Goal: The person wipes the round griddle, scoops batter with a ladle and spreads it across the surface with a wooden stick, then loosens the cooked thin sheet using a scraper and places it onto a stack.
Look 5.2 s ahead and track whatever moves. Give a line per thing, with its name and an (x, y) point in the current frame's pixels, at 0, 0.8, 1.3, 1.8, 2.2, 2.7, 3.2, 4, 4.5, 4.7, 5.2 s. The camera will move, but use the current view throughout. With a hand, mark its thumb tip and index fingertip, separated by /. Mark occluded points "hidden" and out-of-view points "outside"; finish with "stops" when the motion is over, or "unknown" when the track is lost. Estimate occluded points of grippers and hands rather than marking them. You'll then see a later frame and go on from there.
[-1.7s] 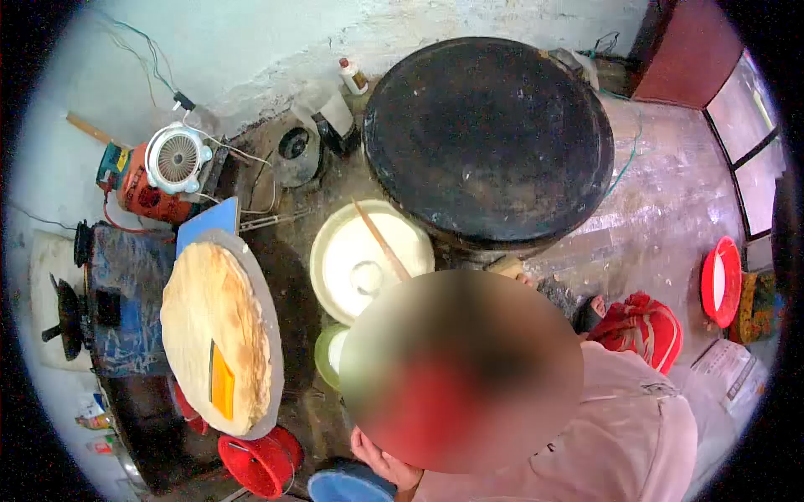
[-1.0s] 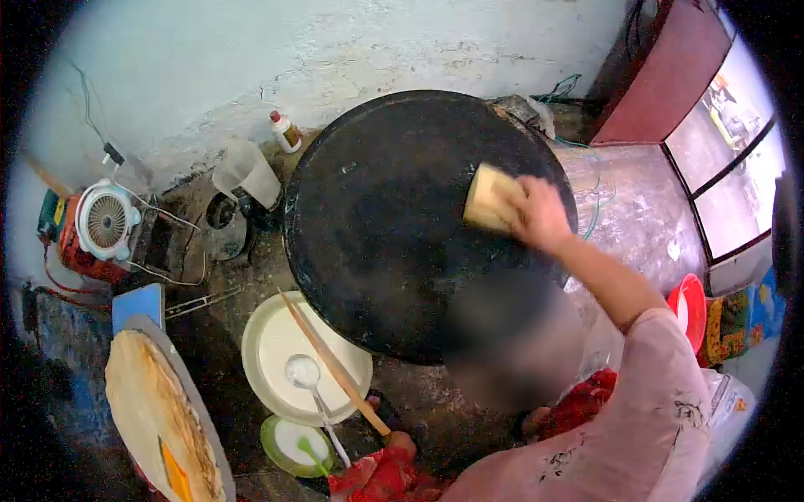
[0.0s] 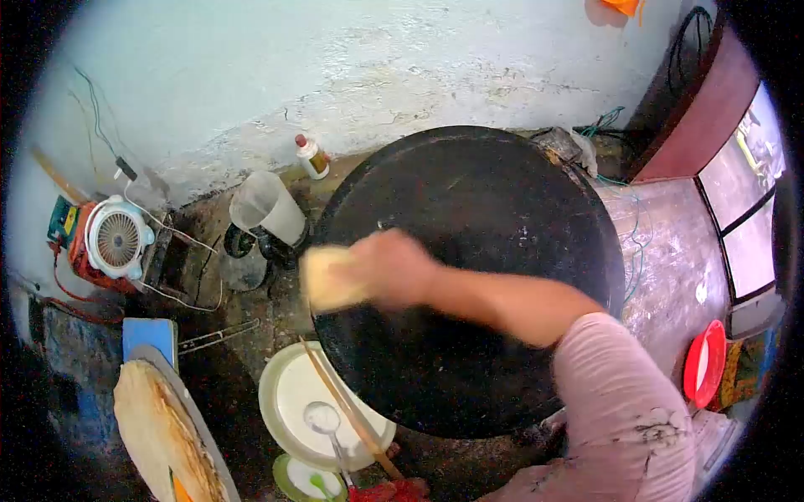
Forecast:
tan wiping pad: (334, 279) (423, 374) (487, 430) (483, 499) (481, 432) stops
long wooden spreading stick: (350, 410) (350, 410) (350, 410) (350, 410) (350, 410) (350, 410) (355, 418) (342, 495) (336, 497) (356, 499) (431, 476)
green plastic spoon: (323, 487) (323, 487) (323, 487) (323, 487) (323, 487) (323, 487) outside (324, 492) (327, 485) outside outside

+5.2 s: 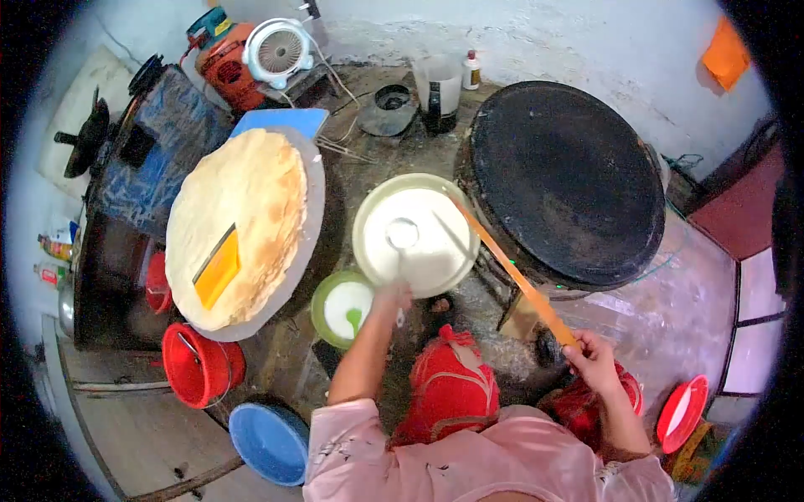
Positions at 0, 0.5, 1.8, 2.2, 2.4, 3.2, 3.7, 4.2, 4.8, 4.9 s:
long wooden spreading stick: (518, 276) (532, 271) (537, 278) (538, 283) (536, 284) (527, 288) (525, 292) (526, 287) (533, 281) (534, 282)
metal ladle: (401, 261) (398, 242) (392, 270) (383, 260) (407, 240) (412, 278) (395, 271) (417, 278) (403, 250) (417, 281)
left hand: (403, 278)/(408, 282) (398, 269)/(394, 274) (382, 287)/(377, 287) (380, 282)/(374, 285) (403, 268)/(398, 269) (406, 309)/(401, 311) (390, 305)/(387, 308) (403, 299)/(398, 303) (394, 291)/(393, 292) (400, 305)/(394, 308)
right hand: (566, 349)/(567, 337) (574, 352)/(579, 343) (579, 354)/(585, 337) (577, 358)/(585, 340) unknown

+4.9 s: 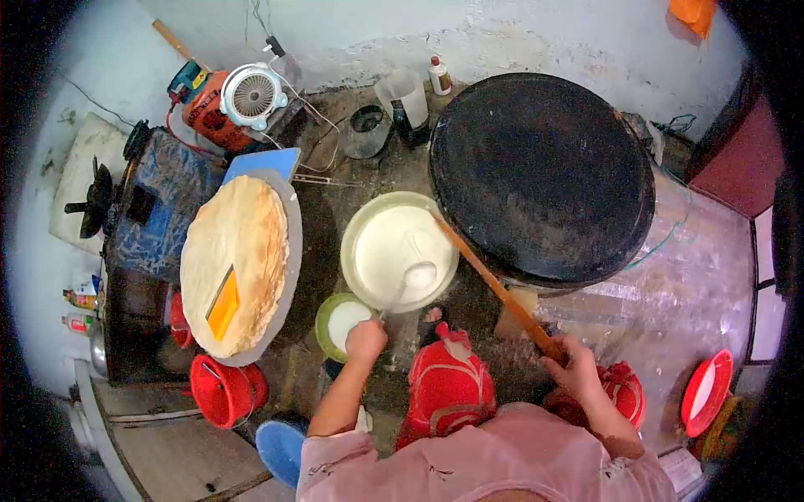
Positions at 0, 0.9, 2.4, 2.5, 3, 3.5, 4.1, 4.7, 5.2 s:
long wooden spreading stick: (499, 289) (492, 274) (523, 250) (530, 243) (546, 200) (517, 187) (521, 205) (484, 174) (506, 150)
metal ladle: (400, 296) (398, 291) (332, 237) (331, 203) (443, 161) (454, 188) (450, 133) (417, 156) (385, 276)
left hand: (380, 322)/(376, 324) (385, 314)/(399, 316) (321, 285)/(333, 272) (318, 253)/(333, 237) (448, 184)/(447, 172) (473, 216)/(454, 199) (446, 151)/(455, 144) (404, 195)/(424, 174) (376, 305)/(389, 291)
right hand: (543, 361)/(554, 342) (544, 354)/(547, 342) (584, 323)/(586, 302) (587, 315)/(588, 289) (597, 265)/(593, 237) (565, 239)/(560, 217) (583, 250)/(573, 227) (538, 223)/(525, 199) (544, 193)/(536, 175)

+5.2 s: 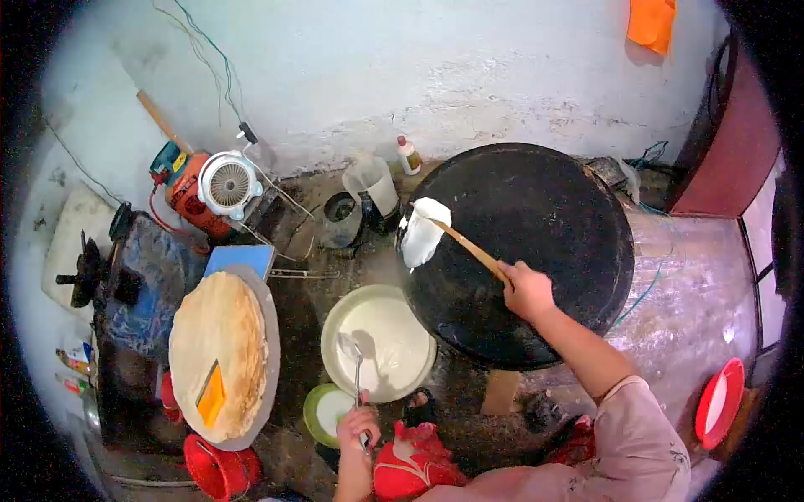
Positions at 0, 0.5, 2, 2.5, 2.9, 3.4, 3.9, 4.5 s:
long wooden spreading stick: (467, 245) (469, 236) (516, 207) (534, 202) (551, 195) (541, 201) (588, 206) (583, 211)
metal ladle: (358, 379) (365, 381) (365, 382) (364, 381) (363, 382) (362, 379) (334, 382) (366, 382)
left hand: (351, 406)/(363, 393) (361, 407)/(372, 396) (361, 406)/(369, 396) (359, 408)/(354, 415) (356, 411)/(357, 416) (358, 406)/(360, 410) (333, 410)/(333, 416) (363, 427)/(356, 439)
right hand: (510, 283)/(501, 266) (517, 278)/(507, 258) (532, 260)/(531, 237) (556, 259)/(555, 234) (558, 249)/(565, 223) (546, 262)/(556, 237) (616, 272)/(613, 255) (603, 234)/(598, 228)

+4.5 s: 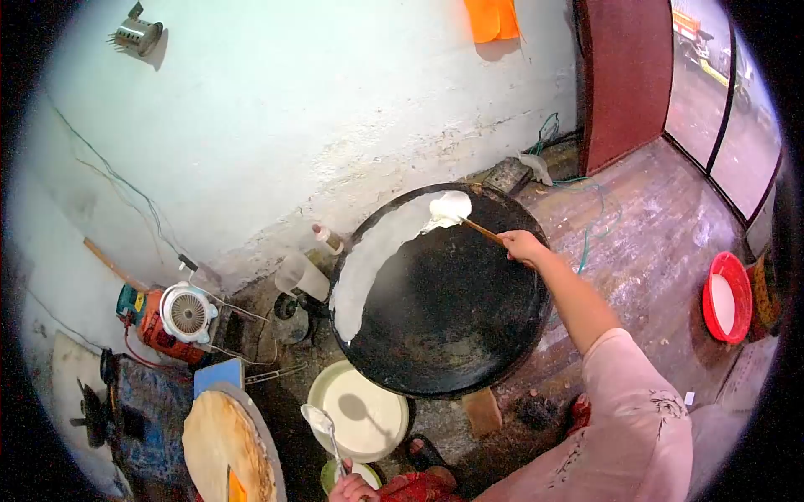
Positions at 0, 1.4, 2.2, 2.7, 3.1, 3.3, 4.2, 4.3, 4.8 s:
long wooden spreading stick: (477, 228) (431, 273) (409, 323) (416, 348) (427, 389) (432, 378) (378, 386) (399, 398) (386, 404)
metal ladle: (332, 442) (325, 459) (327, 465) (328, 472) (328, 481) (325, 484) stops
left hand: (344, 478)/(341, 488) (333, 485)/(340, 474) (334, 491)/(343, 479) (335, 492)/(341, 483) (334, 500)/(341, 490) outside/(337, 495) stops
right hand: (505, 239)/(500, 235) (464, 290)/(460, 282) (447, 334)/(442, 326) (469, 355)/(465, 345) (475, 418)/(470, 398) (485, 430)/(479, 403) (402, 436)/(398, 405) (418, 449)/(417, 419) (423, 451)/(411, 425)

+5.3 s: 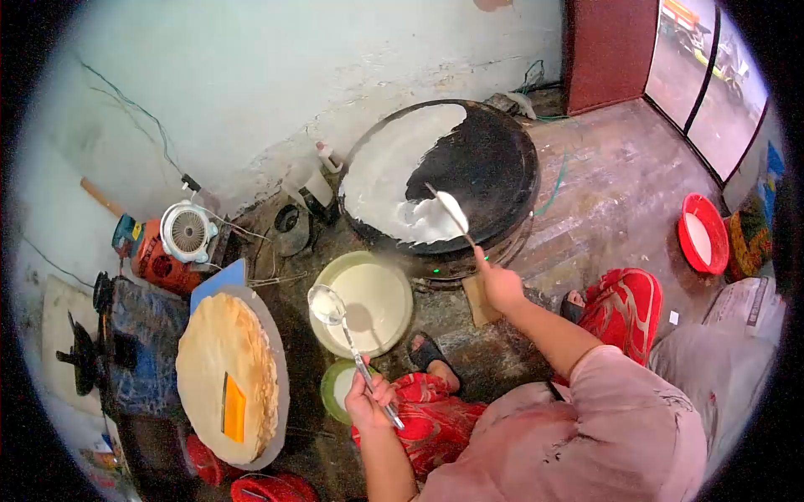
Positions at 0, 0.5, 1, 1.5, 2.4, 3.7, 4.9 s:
long wooden spreading stick: (457, 223) (496, 208) (489, 221) (529, 219) (530, 140) (494, 125) (457, 173)
metal ladle: (353, 348) (361, 340) (369, 327) (380, 304) (389, 273) (382, 283) (372, 307)
left hand: (354, 373)/(363, 359) (361, 363)/(372, 350) (370, 350)/(382, 337) (380, 330)/(389, 316) (392, 297)/(404, 287) (387, 311)/(396, 300) (374, 334)/(382, 319)
right hand: (487, 279)/(479, 248) (518, 254)/(514, 229) (526, 251)/(518, 234) (562, 223)/(547, 207) (549, 148)/(538, 147) (513, 135)/(508, 133) (490, 185)/(484, 183)

